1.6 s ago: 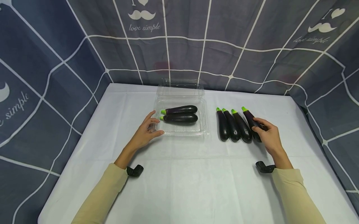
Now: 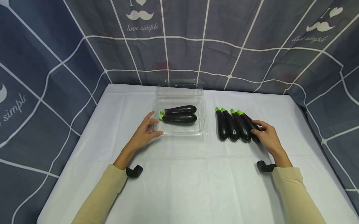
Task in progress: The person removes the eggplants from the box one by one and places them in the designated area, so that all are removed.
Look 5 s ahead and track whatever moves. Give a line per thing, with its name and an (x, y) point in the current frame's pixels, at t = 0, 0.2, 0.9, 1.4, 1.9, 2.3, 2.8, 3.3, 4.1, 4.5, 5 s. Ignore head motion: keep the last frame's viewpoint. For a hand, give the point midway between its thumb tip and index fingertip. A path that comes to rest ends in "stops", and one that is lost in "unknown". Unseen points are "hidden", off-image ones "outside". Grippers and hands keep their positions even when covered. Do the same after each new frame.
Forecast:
right hand: (253, 125) (254, 126) (253, 126) (253, 125) (253, 123) (247, 122) (236, 124) (219, 123) (194, 123) (186, 121) (180, 120)

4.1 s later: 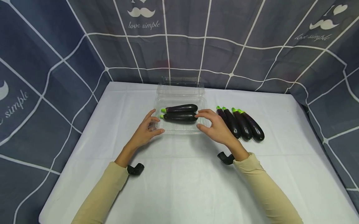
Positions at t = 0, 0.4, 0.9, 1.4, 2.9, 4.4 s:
right hand: (195, 121) (187, 120) (181, 119) (179, 119) (178, 126) (180, 120)

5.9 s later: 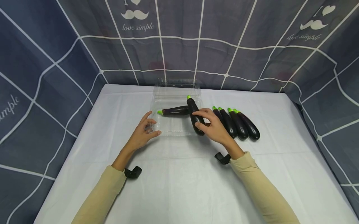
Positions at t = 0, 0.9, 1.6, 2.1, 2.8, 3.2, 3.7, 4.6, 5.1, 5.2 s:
dark eggplant with green stem: (195, 116) (205, 116) (213, 117) (218, 117) (230, 118) (244, 116) (252, 117) (259, 121) stops
right hand: (192, 118) (203, 120) (211, 121) (217, 121) (230, 121) (245, 118) (253, 121) (261, 123) stops

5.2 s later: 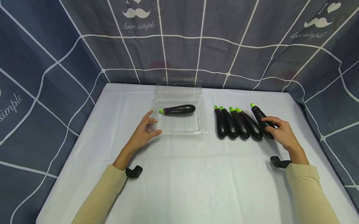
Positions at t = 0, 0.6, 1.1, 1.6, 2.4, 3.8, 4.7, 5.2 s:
right hand: (265, 124) (262, 124) (261, 124) (264, 123) (265, 121) (223, 117) (190, 117) (181, 111)

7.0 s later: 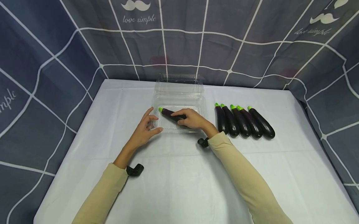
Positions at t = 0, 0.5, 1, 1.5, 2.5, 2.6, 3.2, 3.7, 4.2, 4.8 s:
purplish eggplant with green stem: (174, 116) (173, 114) (179, 111) (183, 110) (199, 114) (201, 115) (220, 116) (239, 115) (256, 117) (271, 117)
right hand: (172, 119) (172, 117) (174, 115) (178, 114) (196, 118) (198, 118) (218, 120) (238, 120) (256, 122) (272, 120)

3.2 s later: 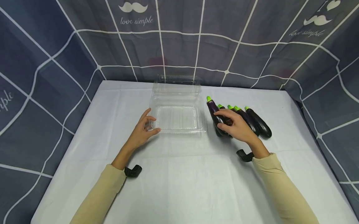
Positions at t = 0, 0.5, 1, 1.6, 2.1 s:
purplish eggplant with green stem: (217, 116) (236, 115) (252, 117) (267, 117) (272, 118)
right hand: (215, 120) (235, 120) (252, 122) (269, 119) (273, 120)

